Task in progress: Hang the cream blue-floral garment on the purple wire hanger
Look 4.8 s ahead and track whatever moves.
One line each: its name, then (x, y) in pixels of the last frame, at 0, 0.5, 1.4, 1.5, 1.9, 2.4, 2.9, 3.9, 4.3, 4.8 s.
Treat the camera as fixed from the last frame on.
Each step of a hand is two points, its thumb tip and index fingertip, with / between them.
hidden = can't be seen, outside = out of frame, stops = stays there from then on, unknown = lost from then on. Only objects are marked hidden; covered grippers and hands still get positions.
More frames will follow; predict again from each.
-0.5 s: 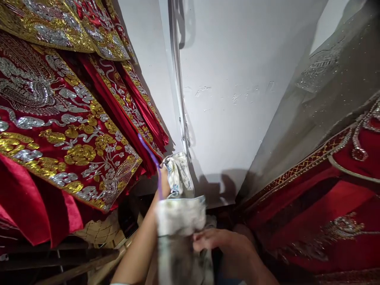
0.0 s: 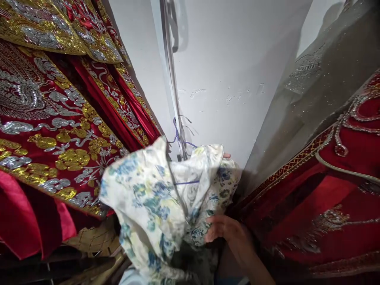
cream blue-floral garment: (169, 206) (175, 197) (179, 185) (182, 182) (178, 187) (178, 190) (192, 193) (186, 221) (178, 209) (183, 202)
purple wire hanger: hidden hidden (173, 157) (173, 157) (173, 157) (173, 157) (173, 157) (173, 157) (173, 157) (184, 162)
right hand: (225, 225)/(209, 221) (199, 210)/(199, 218) (186, 221)/(187, 232) (187, 204)/(186, 213) (180, 161)/(178, 166) (185, 177)/(188, 185) (201, 205)/(203, 214) (195, 169)/(190, 165) (203, 172)/(207, 174) (203, 176)/(210, 179)

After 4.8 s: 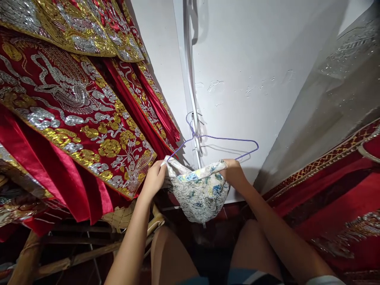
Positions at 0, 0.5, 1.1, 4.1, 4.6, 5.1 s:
cream blue-floral garment: (199, 192) (204, 193) (204, 194) (197, 187) (190, 186) (186, 185)
purple wire hanger: (205, 150) (202, 147) (202, 148) (192, 151) (196, 148) (201, 147)
left hand: (165, 162)/(169, 166) (170, 160)/(174, 158) (169, 160)/(173, 158) (183, 200)/(185, 192) (197, 205)/(192, 195) (195, 203)/(188, 199)
right hand: (219, 168)/(226, 172) (241, 158)/(239, 137) (243, 156)/(237, 141) (246, 150)/(237, 154) (242, 182)/(242, 185) (206, 201)/(209, 215)

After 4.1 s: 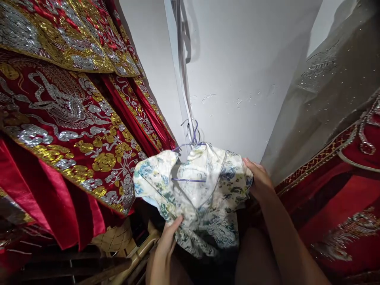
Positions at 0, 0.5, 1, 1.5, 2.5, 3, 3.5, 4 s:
cream blue-floral garment: (196, 198) (188, 197) (184, 196) (196, 184) (197, 192) (199, 190) (207, 189) (215, 200)
purple wire hanger: (191, 162) (194, 160) (199, 158) stops
left hand: (182, 214)/(184, 204) (197, 218)/(190, 207) (194, 216)/(187, 212) (202, 222)/(204, 226) (199, 167)/(200, 169) (166, 162)/(167, 165) unknown
right hand: (242, 158)/(233, 162) (241, 191)/(241, 193) (206, 213)/(210, 229) (199, 216)/(200, 231) (205, 173)/(207, 184) (207, 198)/(211, 211) (208, 208)/(211, 223) (215, 204)/(215, 215)

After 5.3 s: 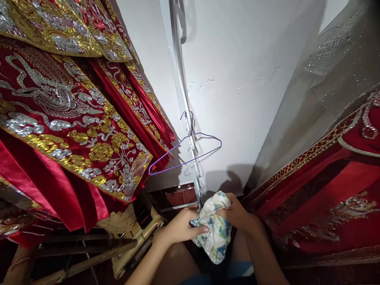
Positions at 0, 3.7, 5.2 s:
cream blue-floral garment: (214, 226) (178, 187) (181, 188)
right hand: (215, 212)/(215, 212) (227, 201)/(212, 198) (206, 203)/(213, 210)

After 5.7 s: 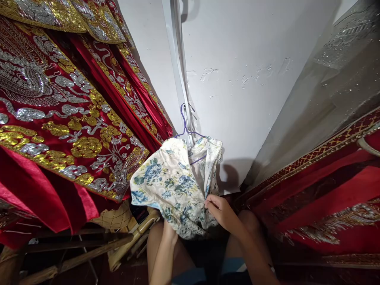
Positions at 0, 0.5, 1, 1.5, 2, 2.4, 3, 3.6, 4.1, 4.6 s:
cream blue-floral garment: (179, 186) (196, 170) (191, 176) (195, 179) (192, 174) (208, 181) (209, 212) (191, 201) (187, 196) (181, 198)
purple wire hanger: (189, 146) (189, 146) (189, 146) (189, 146) (189, 146) (189, 146) (189, 146) (189, 146) (189, 146) (197, 152)
right hand: (204, 201)/(212, 210) (197, 201)/(203, 212) (199, 146)/(197, 154) (199, 156)/(199, 163) (199, 187)/(205, 193) (210, 198)/(215, 205) (207, 194)/(210, 200) (198, 162)/(196, 163) (204, 168)/(208, 171) (202, 172)/(203, 175)

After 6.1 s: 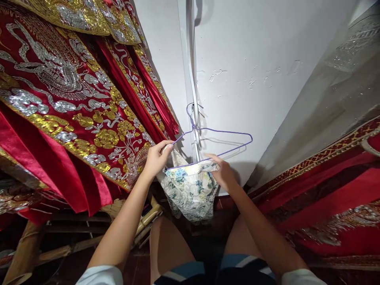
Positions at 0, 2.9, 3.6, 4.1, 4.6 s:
cream blue-floral garment: (191, 188) (208, 175) (187, 178) (185, 175) (201, 164)
purple wire hanger: (202, 145) (220, 134) (196, 142) (196, 142) (199, 140)
left hand: (172, 146)/(175, 144) (162, 192)/(181, 183) (190, 194)/(186, 188) (181, 192)/(179, 191) (205, 202)/(203, 200)
right hand: (212, 170)/(206, 157) (281, 145)/(274, 146) (214, 185)/(213, 194) (205, 192)/(206, 204) (203, 199)/(201, 206)

